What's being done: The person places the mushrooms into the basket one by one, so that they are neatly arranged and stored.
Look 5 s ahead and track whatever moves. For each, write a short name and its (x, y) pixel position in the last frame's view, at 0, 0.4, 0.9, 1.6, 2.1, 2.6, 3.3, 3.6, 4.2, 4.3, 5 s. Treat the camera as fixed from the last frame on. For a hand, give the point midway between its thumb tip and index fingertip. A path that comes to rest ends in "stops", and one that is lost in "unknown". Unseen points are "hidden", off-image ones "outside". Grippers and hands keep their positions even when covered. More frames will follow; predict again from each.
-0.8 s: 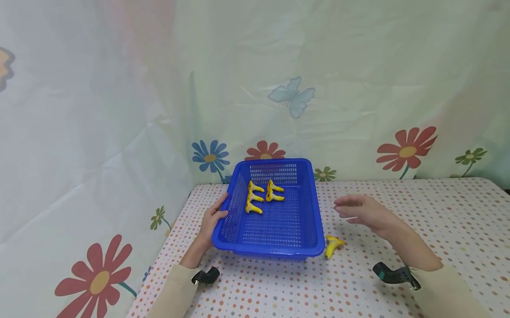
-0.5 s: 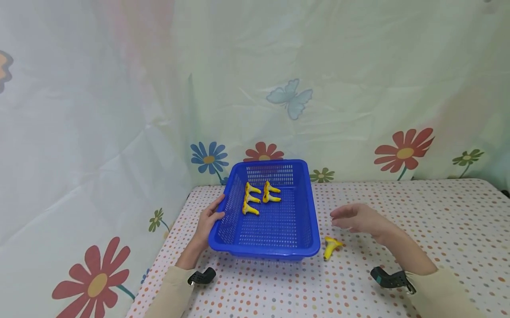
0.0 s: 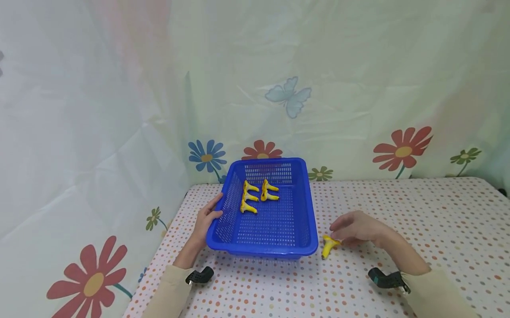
yellow toy mushroom: (329, 245) (325, 246) (328, 233) (330, 204) (334, 197) (327, 198) (291, 173) (275, 172) (259, 185) (257, 188) (263, 200)
right hand: (342, 234) (337, 240) (340, 226) (347, 202) (349, 194) (341, 194) (298, 171) (282, 169) (267, 184) (265, 187) (271, 198)

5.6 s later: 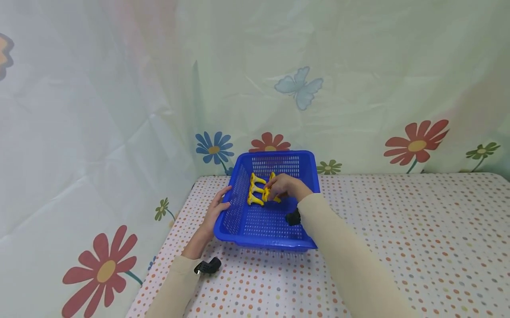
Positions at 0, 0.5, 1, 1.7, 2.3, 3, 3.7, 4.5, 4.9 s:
yellow toy mushroom: (270, 195) (270, 197) (273, 199) (276, 202) stops
right hand: (278, 194) (279, 197) (283, 197) (284, 198) (284, 195) (282, 197) (283, 196) (281, 186) (286, 174)

